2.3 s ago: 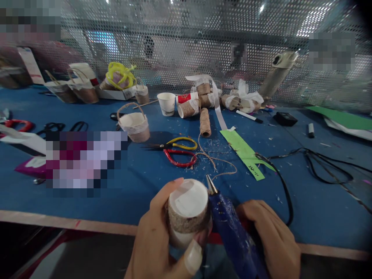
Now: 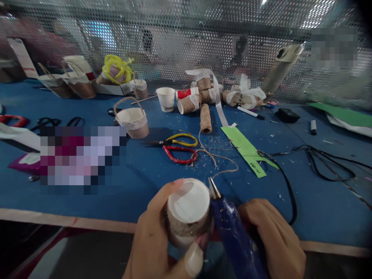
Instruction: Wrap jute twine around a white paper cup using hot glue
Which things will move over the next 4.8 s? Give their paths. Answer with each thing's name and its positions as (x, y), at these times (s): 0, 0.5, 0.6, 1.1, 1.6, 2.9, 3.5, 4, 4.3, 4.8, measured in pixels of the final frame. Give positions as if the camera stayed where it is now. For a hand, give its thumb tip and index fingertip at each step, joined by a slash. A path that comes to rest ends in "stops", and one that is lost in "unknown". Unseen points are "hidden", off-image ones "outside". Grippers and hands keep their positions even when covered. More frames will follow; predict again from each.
blue hot glue gun: (236, 239) (238, 241) (238, 242) (237, 241) (236, 240) (237, 241) (237, 243) (237, 246) stops
left hand: (194, 226)/(173, 186) (196, 231)/(174, 188) (196, 231)/(173, 189) (195, 230)/(170, 190) (196, 228)/(172, 188) (194, 230)/(173, 188) (194, 231)/(174, 188) (198, 234)/(175, 189) stops

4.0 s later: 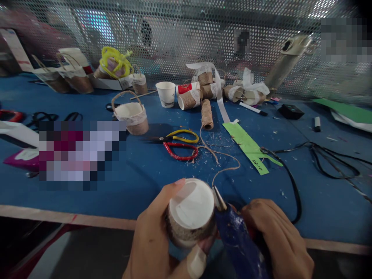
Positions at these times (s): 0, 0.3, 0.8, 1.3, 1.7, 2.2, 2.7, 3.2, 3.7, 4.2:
left hand: (199, 231)/(175, 186) (198, 231)/(172, 186) (200, 231)/(175, 184) (199, 228)/(176, 184) (200, 232)/(177, 185) (204, 234)/(178, 184) (202, 239)/(173, 188) (199, 236)/(174, 187) (197, 240)/(172, 189) (200, 235)/(173, 187)
right hand: (247, 214)/(239, 232) (248, 213)/(241, 233) (247, 216)/(239, 231) (247, 213)/(240, 234) (249, 212)/(240, 234) (245, 209)/(243, 236) (240, 208)/(240, 234) (237, 210)/(237, 232) stops

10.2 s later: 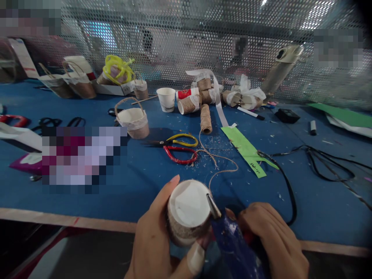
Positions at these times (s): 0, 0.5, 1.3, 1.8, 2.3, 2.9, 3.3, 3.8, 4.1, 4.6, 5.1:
blue hot glue gun: (234, 247) (234, 247) (233, 248) (233, 249) (232, 248) (232, 248) (232, 250) (230, 254) stops
right hand: (240, 215)/(238, 235) (239, 213)/(238, 234) (239, 215)/(237, 237) (239, 215)/(237, 239) (238, 214)/(238, 238) (240, 214)/(237, 235) (241, 216)/(237, 237) (240, 220)/(237, 243) (241, 222)/(238, 245) (240, 221)/(237, 244) (241, 218)/(238, 243)

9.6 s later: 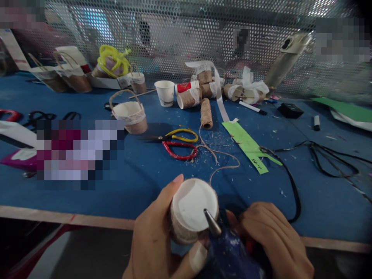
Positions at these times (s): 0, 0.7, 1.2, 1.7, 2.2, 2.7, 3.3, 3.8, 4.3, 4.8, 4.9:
twine-wrapped white paper cup: (194, 211) (195, 211) (195, 213) (195, 211) (193, 208) (194, 205) (192, 203) (191, 201) (193, 199) (194, 202) (194, 204)
blue hot glue gun: (231, 254) (232, 257) (232, 259) (232, 256) (232, 255) (230, 251) (229, 248) (228, 245) (240, 240) (260, 231) (259, 232)
left hand: (201, 237)/(176, 181) (200, 234)/(177, 180) (196, 237)/(172, 185) (197, 233)/(176, 182) (194, 231)/(176, 181) (193, 225)/(176, 181) (192, 218)/(173, 181) (188, 210)/(171, 174) (188, 212)/(179, 175) (190, 208)/(184, 177) (190, 208)/(184, 177)
right hand: (244, 218)/(238, 240) (245, 221)/(237, 241) (247, 220)/(239, 242) (242, 218)/(239, 241) (244, 218)/(243, 247) (238, 216)/(240, 243) (237, 215)/(239, 242) (233, 214)/(235, 233) (242, 220)/(249, 242) (263, 212)/(254, 221) (266, 207)/(252, 224)

